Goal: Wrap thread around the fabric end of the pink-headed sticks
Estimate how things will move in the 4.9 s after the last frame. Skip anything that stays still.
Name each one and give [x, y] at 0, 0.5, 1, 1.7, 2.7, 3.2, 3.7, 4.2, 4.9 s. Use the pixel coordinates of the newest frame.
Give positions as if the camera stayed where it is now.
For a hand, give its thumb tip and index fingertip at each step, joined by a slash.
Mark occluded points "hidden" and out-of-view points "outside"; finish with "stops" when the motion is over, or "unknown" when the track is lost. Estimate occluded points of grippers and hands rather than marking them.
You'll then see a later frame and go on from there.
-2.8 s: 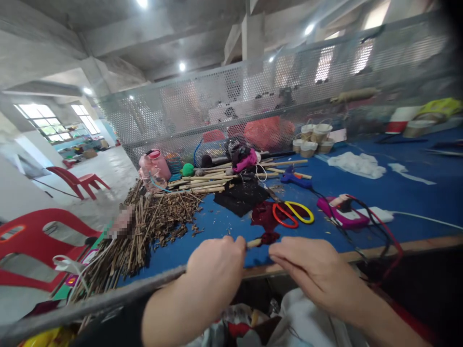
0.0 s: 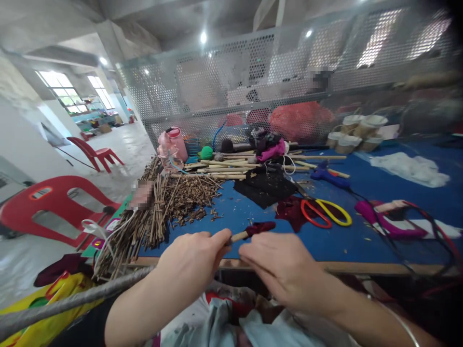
pink-headed stick with maroon fabric end: [141, 275] [148, 282] [179, 193] [197, 184] [236, 193] [233, 193] stops
thin grey thread: hidden hidden hidden [305, 237] [288, 282] [277, 250] [268, 226] [304, 257] [304, 259]
left hand: [227, 247]/[227, 240] [232, 253]/[227, 256] [265, 207]/[257, 206] [262, 197]/[258, 198] [279, 217]/[275, 214] [267, 214]/[267, 211] [265, 213]/[274, 210] [260, 218]/[265, 190] [264, 218]/[263, 213]
right hand: [245, 254]/[240, 264] [238, 270]/[242, 283] [262, 199]/[261, 202] [273, 189]/[269, 196] [277, 217]/[278, 220] [269, 232]/[267, 225] [262, 232]/[257, 238] [271, 198]/[271, 203] [277, 196]/[275, 204]

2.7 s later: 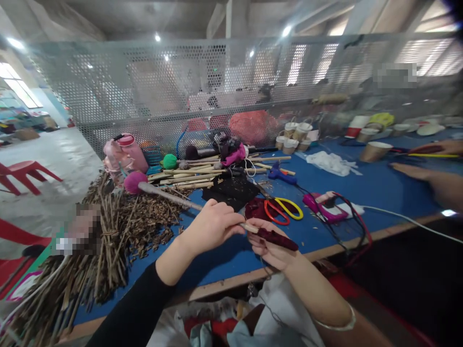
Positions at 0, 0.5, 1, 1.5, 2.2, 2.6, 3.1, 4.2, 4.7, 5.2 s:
pink-headed stick with maroon fabric end: [203, 209] [200, 209] [197, 210] [194, 211] [197, 210] [198, 213] [191, 213] [186, 211] [189, 213] [190, 213]
thin grey thread: [265, 304] [250, 266] [239, 239] [275, 268] [276, 272] [267, 290] [274, 291] [231, 232] [286, 269] [229, 230]
left hand: [248, 232]/[244, 226] [236, 228]/[236, 223] [235, 227]/[242, 221] [230, 233]/[231, 202] [234, 231]/[233, 225] [229, 233]/[232, 224] [226, 232]/[222, 218] [225, 223]/[222, 218] [229, 231]/[225, 223] [227, 227]/[227, 221]
right hand: [246, 230]/[247, 230] [241, 246]/[238, 236] [234, 248]/[230, 254] [239, 208]/[239, 213] [244, 207]/[242, 214] [233, 231]/[235, 235] [232, 235]/[234, 241] [227, 233]/[226, 239] [232, 213]/[231, 217] [230, 238]/[228, 246]

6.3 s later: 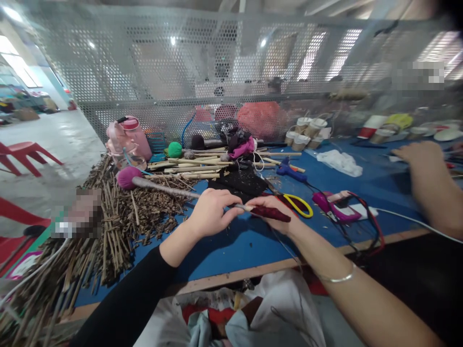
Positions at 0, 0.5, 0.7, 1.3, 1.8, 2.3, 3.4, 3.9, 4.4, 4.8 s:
pink-headed stick with maroon fabric end: [199, 197] [201, 203] [200, 201] [199, 202] [198, 204] [199, 209] [200, 227] [203, 230] [202, 229] [202, 237]
thin grey thread: [293, 255] [248, 210] [302, 257] [303, 259] [292, 285] [291, 286] [252, 251] [242, 250] [239, 249] [233, 251]
left hand: [242, 211]/[241, 207] [243, 221]/[246, 217] [242, 218]/[242, 213] [238, 219]/[241, 206] [238, 221]/[238, 201] [239, 228]/[235, 204] [241, 265]/[236, 254] [228, 255]/[239, 237] [225, 249]/[232, 237] [246, 264]/[244, 261]
right hand: [246, 208]/[243, 212] [253, 211]/[251, 217] [248, 208]/[248, 212] [249, 203]/[247, 208] [239, 223]/[243, 231] [238, 226]/[238, 232] [252, 241]/[262, 249] [245, 251]/[238, 249] [248, 279]/[229, 243] [241, 285]/[224, 241]

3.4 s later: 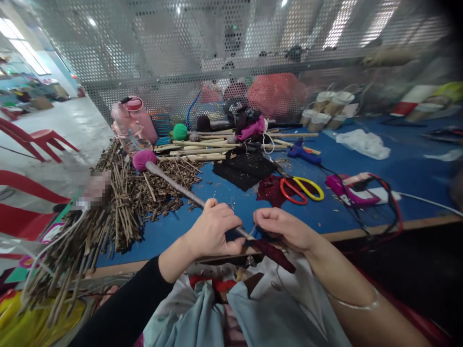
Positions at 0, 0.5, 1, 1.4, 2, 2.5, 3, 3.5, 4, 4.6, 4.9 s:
pink-headed stick with maroon fabric end: [204, 205] [207, 209] [206, 207] [206, 215] [201, 217] [199, 215] [199, 215] [199, 212] stops
scissors with red and yellow handles: [294, 186] [294, 186] [294, 186] [294, 186] [294, 186] [294, 186] [294, 186] [294, 186] [290, 186] [310, 188] [278, 224]
thin grey thread: [255, 229] [245, 228] [243, 227] [236, 229] [250, 244] [229, 236] [225, 232] [225, 233] [225, 234] [224, 234] [224, 230]
left hand: [244, 241]/[239, 232] [231, 232]/[243, 216] [227, 225]/[235, 215] [248, 240]/[246, 238] [239, 244]/[238, 240] [242, 245]/[247, 247] [243, 245]/[242, 245] [245, 242]/[246, 247] [243, 244]/[242, 245] stops
right hand: [255, 219]/[266, 228] [248, 229]/[242, 228] [250, 254]/[233, 222] [242, 259]/[228, 220] [252, 224]/[254, 221] [228, 233]/[236, 243] [227, 225]/[234, 234] [219, 232]/[236, 240] [295, 190]/[290, 180] [308, 194]/[310, 174] [280, 232]/[267, 213]

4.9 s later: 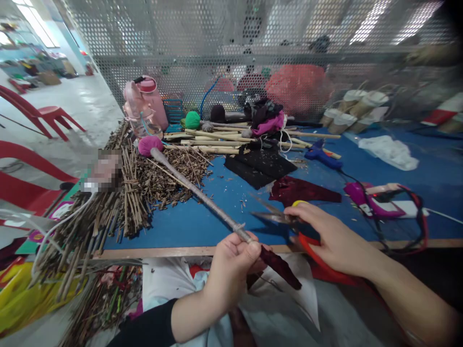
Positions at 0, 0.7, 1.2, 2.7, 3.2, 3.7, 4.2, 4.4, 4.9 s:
scissors with red and yellow handles: [295, 227] [269, 229] [271, 229] [256, 232] [260, 230] [311, 189] [323, 192] stops
left hand: [261, 243]/[255, 242] [262, 243]/[262, 248] [262, 243]/[257, 245] [255, 247]/[262, 251] [256, 244]/[252, 244] [255, 244]/[249, 242] [261, 242]/[260, 241] [258, 243]/[262, 247] [254, 236]/[252, 232]
right hand: [295, 235]/[283, 214] [270, 236]/[258, 224] [271, 235]/[262, 222] [254, 240]/[246, 224] [258, 232]/[249, 225] [307, 187]/[315, 184] [240, 219]/[235, 221] [226, 226]/[229, 237] [251, 220]/[231, 228]

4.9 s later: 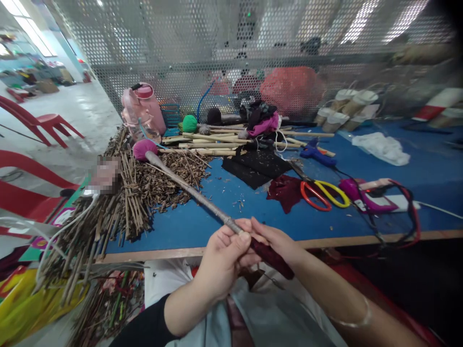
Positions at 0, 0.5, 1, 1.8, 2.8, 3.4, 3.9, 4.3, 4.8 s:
pink-headed stick with maroon fabric end: [207, 204] [218, 193] [218, 191] [221, 186] [218, 186] [215, 185] [222, 186] [228, 182] [219, 182]
thin grey thread: [233, 226] [259, 239] [269, 207] [291, 272] [265, 217] [280, 281] [271, 218] [300, 284] [273, 212]
left hand: [250, 234]/[249, 231] [276, 217]/[265, 218] [248, 201]/[265, 210] [254, 198]/[260, 199] [259, 195]/[256, 200] [256, 194]/[252, 197] [257, 200]/[252, 206] [260, 193]/[260, 199] [253, 194]/[250, 197]
right hand: [249, 220]/[230, 228] [270, 250]/[260, 255] [271, 199]/[268, 203] [266, 211]/[262, 217] [269, 231]/[258, 231] [266, 214]/[262, 219] [284, 221]/[278, 228] [268, 217]/[263, 219] [291, 210]/[282, 213]

